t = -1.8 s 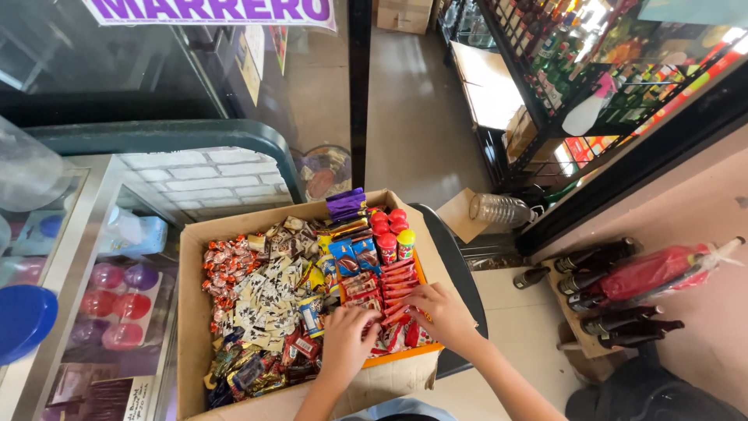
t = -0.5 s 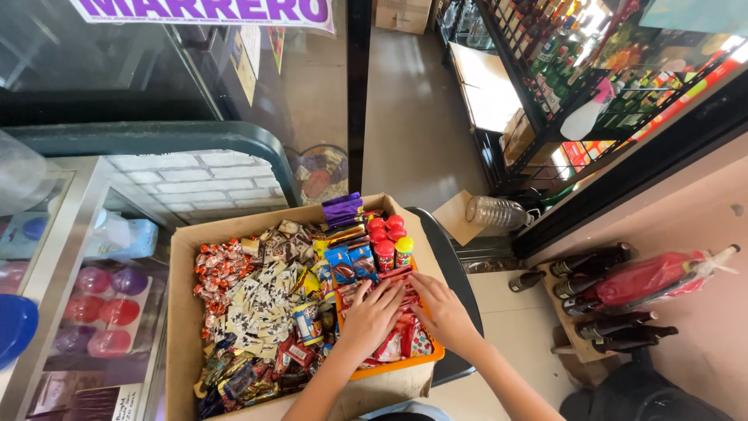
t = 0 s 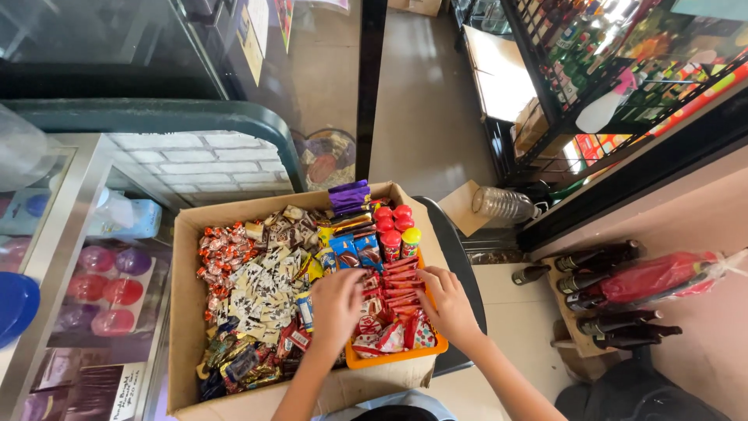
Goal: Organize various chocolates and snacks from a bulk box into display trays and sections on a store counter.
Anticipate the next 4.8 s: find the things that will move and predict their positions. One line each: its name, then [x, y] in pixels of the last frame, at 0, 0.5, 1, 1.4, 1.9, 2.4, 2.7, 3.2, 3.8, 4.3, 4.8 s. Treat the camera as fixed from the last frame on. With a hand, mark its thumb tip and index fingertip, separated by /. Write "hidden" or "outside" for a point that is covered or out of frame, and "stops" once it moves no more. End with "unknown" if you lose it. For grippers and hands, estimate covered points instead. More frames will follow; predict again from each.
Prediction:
orange tray of chocolates: [383, 287] [383, 287] [383, 287] [383, 287] [383, 287] [379, 283] [378, 282] [371, 294] outside outside hidden
left hand: [364, 289]/[364, 274] [344, 282]/[341, 279] [349, 310]/[342, 303] [351, 300]/[348, 293] [345, 299]/[343, 291] [333, 275]/[336, 269] [332, 277]/[336, 269] [319, 290]/[318, 271] outside outside unknown
right hand: [419, 293]/[419, 270] [378, 285]/[375, 278] [376, 299]/[378, 289] [378, 305]/[382, 301] [390, 296]/[395, 283] [425, 273]/[417, 261] [424, 275]/[415, 262] [427, 277]/[413, 257] outside/[354, 390] outside outside

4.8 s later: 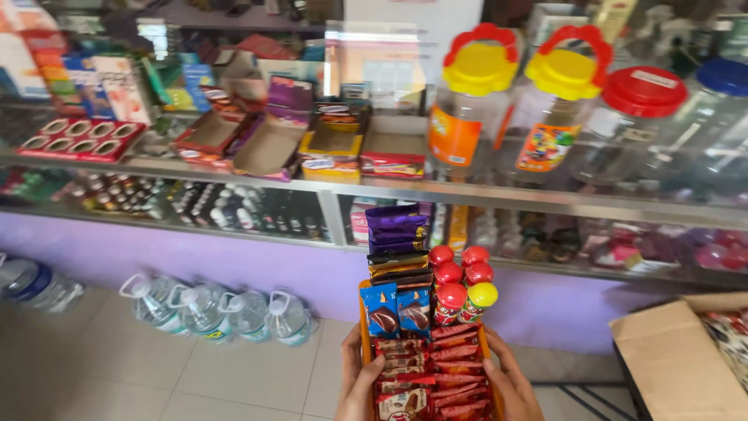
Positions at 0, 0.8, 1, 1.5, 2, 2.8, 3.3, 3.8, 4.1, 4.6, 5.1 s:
orange tray of chocolates: [425, 339] [70, 275] [13, 253] outside outside outside [32, 193] outside outside outside outside
red cardboard holder with eight holes: [82, 138] [82, 138] [82, 138] [82, 138] [82, 138] [82, 138] [82, 138] [82, 138] [82, 138] [82, 138] [98, 184]
left hand: [380, 360]/[366, 323] [85, 303]/[104, 277] [47, 284]/[72, 259] [40, 226]/[64, 208] outside/[19, 165] outside/[35, 184] [107, 307]/[127, 299] unknown
right hand: [486, 363]/[478, 334] [214, 301]/[222, 278] [173, 283]/[185, 261] [146, 231]/[157, 214] [59, 183]/[80, 166] [52, 191]/[76, 186] [61, 183]/[85, 185] [73, 177]/[98, 177] [86, 171]/[111, 172] [98, 162]/[114, 166] [121, 231]/[119, 199]

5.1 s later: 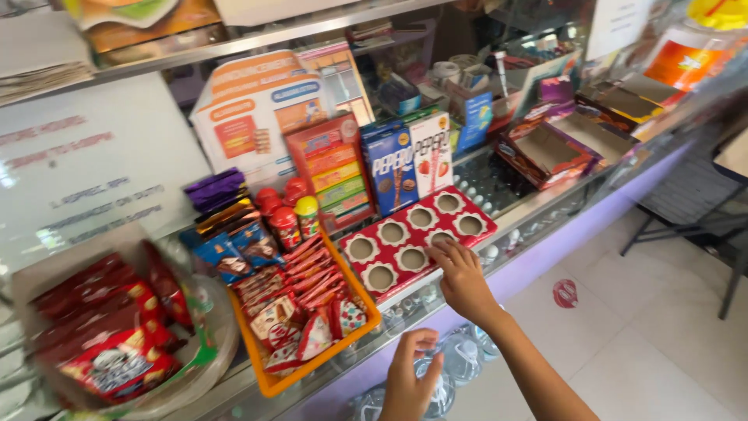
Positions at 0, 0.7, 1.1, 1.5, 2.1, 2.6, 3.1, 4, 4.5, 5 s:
red cardboard holder with eight holes: [415, 241] [508, 294] [574, 304] [657, 317] outside outside outside outside outside outside
left hand: [438, 356]/[430, 333] [452, 333]/[449, 311] [494, 319]/[496, 300] [557, 307]/[558, 294] [681, 293]/[682, 285] [710, 236]/[706, 230] [716, 199]/[708, 194] outside outside [745, 195]/[734, 186]
right hand: [444, 275]/[427, 247] [528, 333]/[516, 311] [612, 362]/[654, 337] outside outside outside outside outside outside outside

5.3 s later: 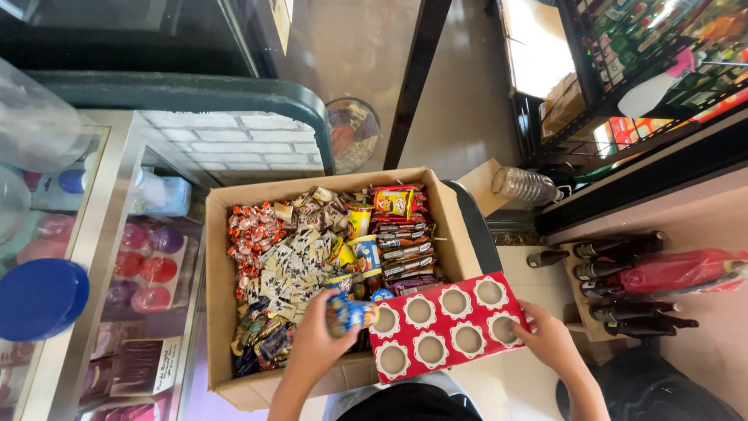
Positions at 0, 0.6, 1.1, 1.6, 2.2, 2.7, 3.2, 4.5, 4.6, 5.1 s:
blue biscuit stick cup: [348, 313] [365, 319] [352, 347] [363, 344] [363, 332] [372, 332] [376, 323] [370, 308] [371, 308] [373, 314]
blue biscuit stick cup: hidden hidden hidden [368, 288] [438, 306] [431, 313] [437, 315] [414, 319] [418, 315] [428, 303]
left hand: [356, 328]/[336, 293] [379, 333]/[356, 292] [374, 352]/[339, 325] [384, 354]/[349, 321] [384, 340]/[351, 314] [394, 341]/[362, 310] [394, 336]/[380, 313] [389, 326]/[374, 292] stops
right hand: [514, 326]/[519, 302] [466, 301]/[468, 271] [368, 316]/[383, 292] [369, 306]/[370, 279] [428, 316]/[426, 294] [417, 316]/[422, 283] [430, 328]/[441, 283] [418, 341]/[419, 288] [416, 334]/[422, 284] [419, 319]/[429, 275]

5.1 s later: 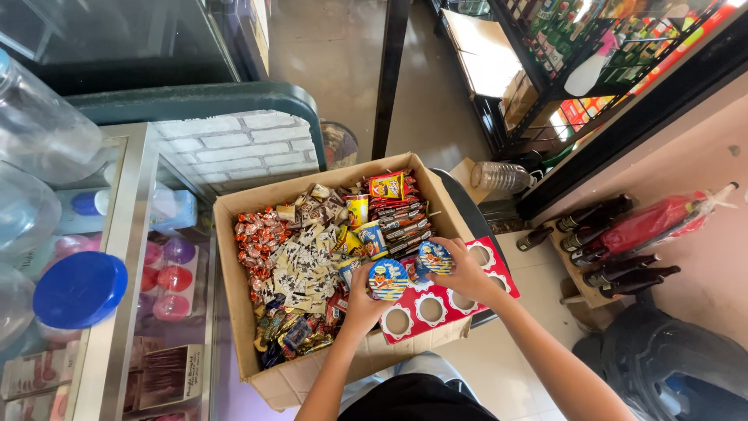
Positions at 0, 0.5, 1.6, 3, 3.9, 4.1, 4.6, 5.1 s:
red cardboard holder with eight holes: [444, 290] [443, 291] [421, 283] [296, 226] stops
blue biscuit stick cup: [387, 281] [384, 282] [359, 274] [235, 221] stops
blue biscuit stick cup: [435, 258] [438, 263] [399, 265] [269, 213] stops
blue biscuit stick cup: [348, 274] [348, 274] [348, 274] [348, 274] [351, 266] [349, 265] [343, 263] [328, 264]
blue biscuit stick cup: [372, 240] [372, 240] [372, 240] hidden [374, 234] [373, 235] [393, 246] [381, 248]
left hand: [399, 296]/[379, 266] [399, 296]/[375, 266] [377, 287]/[356, 261] [270, 268]/[249, 258] [363, 269]/[330, 258] [362, 275]/[332, 261] [359, 275]/[324, 255] [353, 267]/[318, 251]
right hand: [429, 279]/[431, 239] [434, 276]/[437, 245] [481, 260]/[477, 260] [358, 204]/[360, 203] [368, 248]/[391, 223] [370, 250]/[386, 228] [398, 254]/[392, 235] [384, 272]/[374, 241]

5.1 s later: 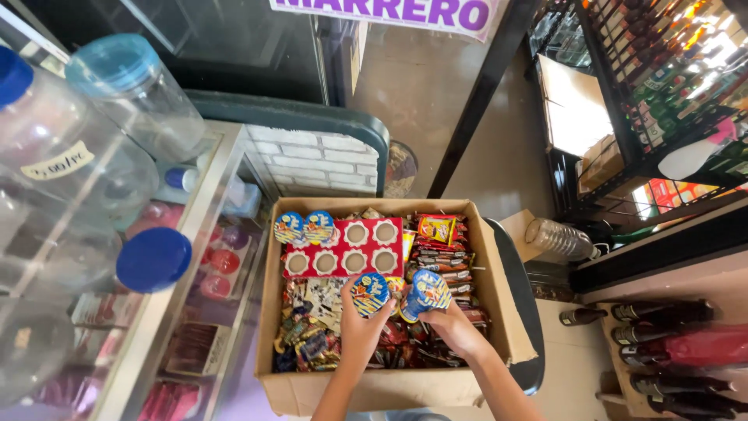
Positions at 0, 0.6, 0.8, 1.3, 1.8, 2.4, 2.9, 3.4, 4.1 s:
blue biscuit stick cup: [369, 294] [344, 259] [348, 239] [359, 224] [356, 222] [354, 220] stops
blue biscuit stick cup: [425, 294] [405, 265] [401, 253] [396, 226] [388, 217] [383, 218] stops
left hand: [392, 303]/[363, 278] [357, 273]/[333, 238] [360, 255]/[340, 218] [372, 236]/[352, 209] [369, 233]/[350, 208] [368, 236]/[347, 201] [361, 250]/[355, 221] [371, 294]/[374, 292] [396, 288]/[387, 283]
right hand: [421, 317]/[419, 282] [394, 283]/[420, 259] [390, 272]/[423, 242] [387, 245]/[414, 214] [384, 235]/[404, 204] [381, 240]/[398, 204] [382, 239]/[404, 201] [397, 288]/[414, 268] [392, 305]/[411, 292]

